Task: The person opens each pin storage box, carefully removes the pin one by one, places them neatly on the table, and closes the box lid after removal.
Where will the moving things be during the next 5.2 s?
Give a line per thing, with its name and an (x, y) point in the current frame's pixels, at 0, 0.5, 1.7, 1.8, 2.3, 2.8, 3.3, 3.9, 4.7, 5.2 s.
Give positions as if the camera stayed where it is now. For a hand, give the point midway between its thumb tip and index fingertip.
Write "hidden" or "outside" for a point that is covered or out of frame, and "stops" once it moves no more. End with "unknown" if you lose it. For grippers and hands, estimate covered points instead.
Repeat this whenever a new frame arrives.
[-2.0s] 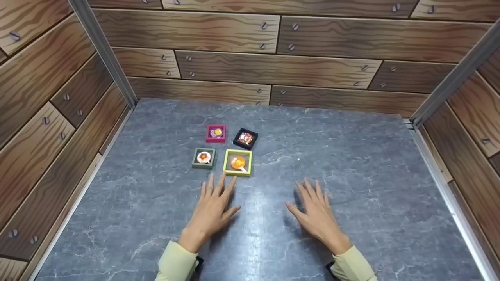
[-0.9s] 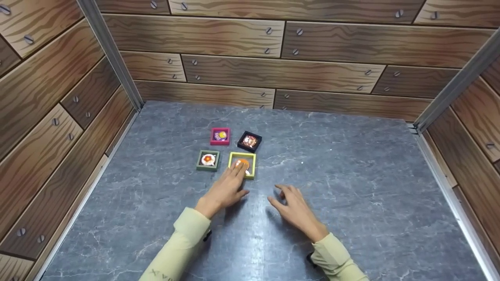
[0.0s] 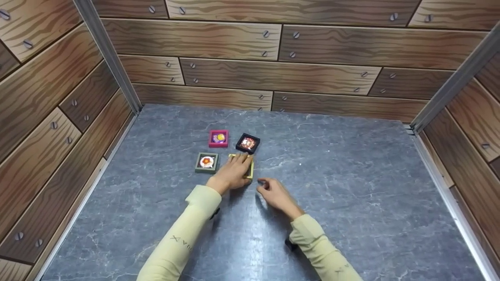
yellow pin box: (241, 166) (241, 167) (242, 175) (243, 176) (245, 185) (246, 191) (249, 194) (252, 196) (251, 196) (247, 195)
round orange pin: hidden hidden (242, 177) (243, 178) (244, 186) (244, 192) (248, 194) (250, 197) (250, 197) (243, 196)
left hand: (259, 170) (259, 172) (259, 178) (259, 179) (260, 185) (260, 191) (262, 192) (264, 195) (264, 196) (257, 194)

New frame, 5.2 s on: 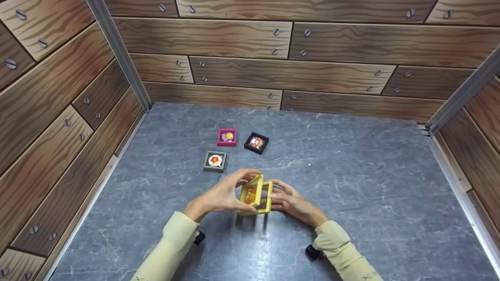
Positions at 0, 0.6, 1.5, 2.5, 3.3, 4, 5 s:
yellow pin box: (255, 195) (248, 196) (237, 196) stops
round orange pin: (251, 196) (246, 195) (236, 195) (233, 196) (231, 195) hidden (260, 199)
left hand: (266, 195) (254, 190) (236, 187) (229, 189) stops
right hand: (275, 192) (265, 197) (255, 201) (253, 201) (236, 197) (236, 200) (262, 199)

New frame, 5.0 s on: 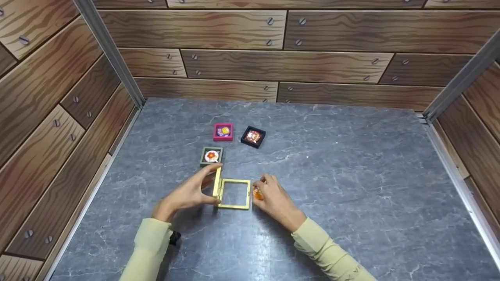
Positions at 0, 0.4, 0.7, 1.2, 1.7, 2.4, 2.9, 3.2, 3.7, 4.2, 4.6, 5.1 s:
round orange pin: (259, 194) (269, 196) (281, 197) (293, 196) (306, 194) (313, 196) stops
right hand: (260, 193) (273, 196) (283, 197) (295, 196) (307, 196) (312, 195) (313, 195) (313, 194) (300, 188) (265, 185) (247, 184) (240, 181)

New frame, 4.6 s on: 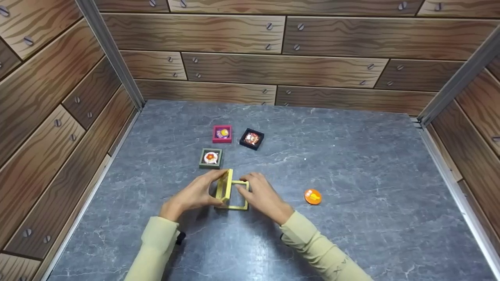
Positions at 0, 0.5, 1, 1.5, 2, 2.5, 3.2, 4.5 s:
left hand: (235, 189) (237, 190) (243, 192) (246, 196) (247, 197) (246, 197) (247, 196) (225, 161)

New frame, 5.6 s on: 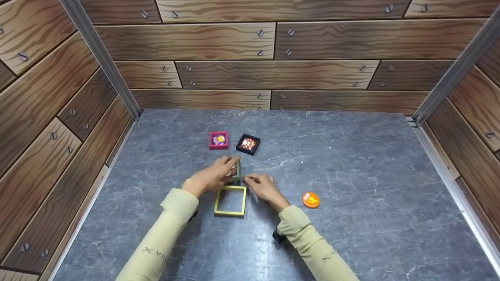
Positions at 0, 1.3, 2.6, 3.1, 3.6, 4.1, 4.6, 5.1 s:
green pin box: (231, 170) (249, 183) (259, 194) (258, 196) (257, 197) (258, 197) (260, 200) (261, 203)
white pin with red flower: (231, 171) (246, 182) (255, 194) (255, 195) (254, 197) (255, 197) (260, 200) (262, 203)
left hand: (245, 171) (260, 184) (267, 193) (266, 194) (265, 195) (265, 196) (262, 198) (260, 200)
right hand: (252, 180) (263, 177) (271, 190) (271, 190) (271, 195) (271, 199) (276, 203) (279, 207)

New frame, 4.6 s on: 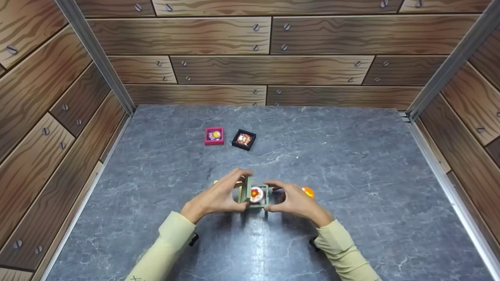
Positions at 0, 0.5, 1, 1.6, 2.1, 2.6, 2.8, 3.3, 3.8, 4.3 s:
white pin with red flower: (255, 194) (258, 197) (259, 197) (259, 196) (259, 196) (258, 195) (258, 195) (257, 194) (272, 193) (281, 195)
right hand: (271, 198) (275, 201) (275, 201) (275, 201) (272, 199) (261, 197) (262, 198) (262, 200) (275, 195) (284, 197)

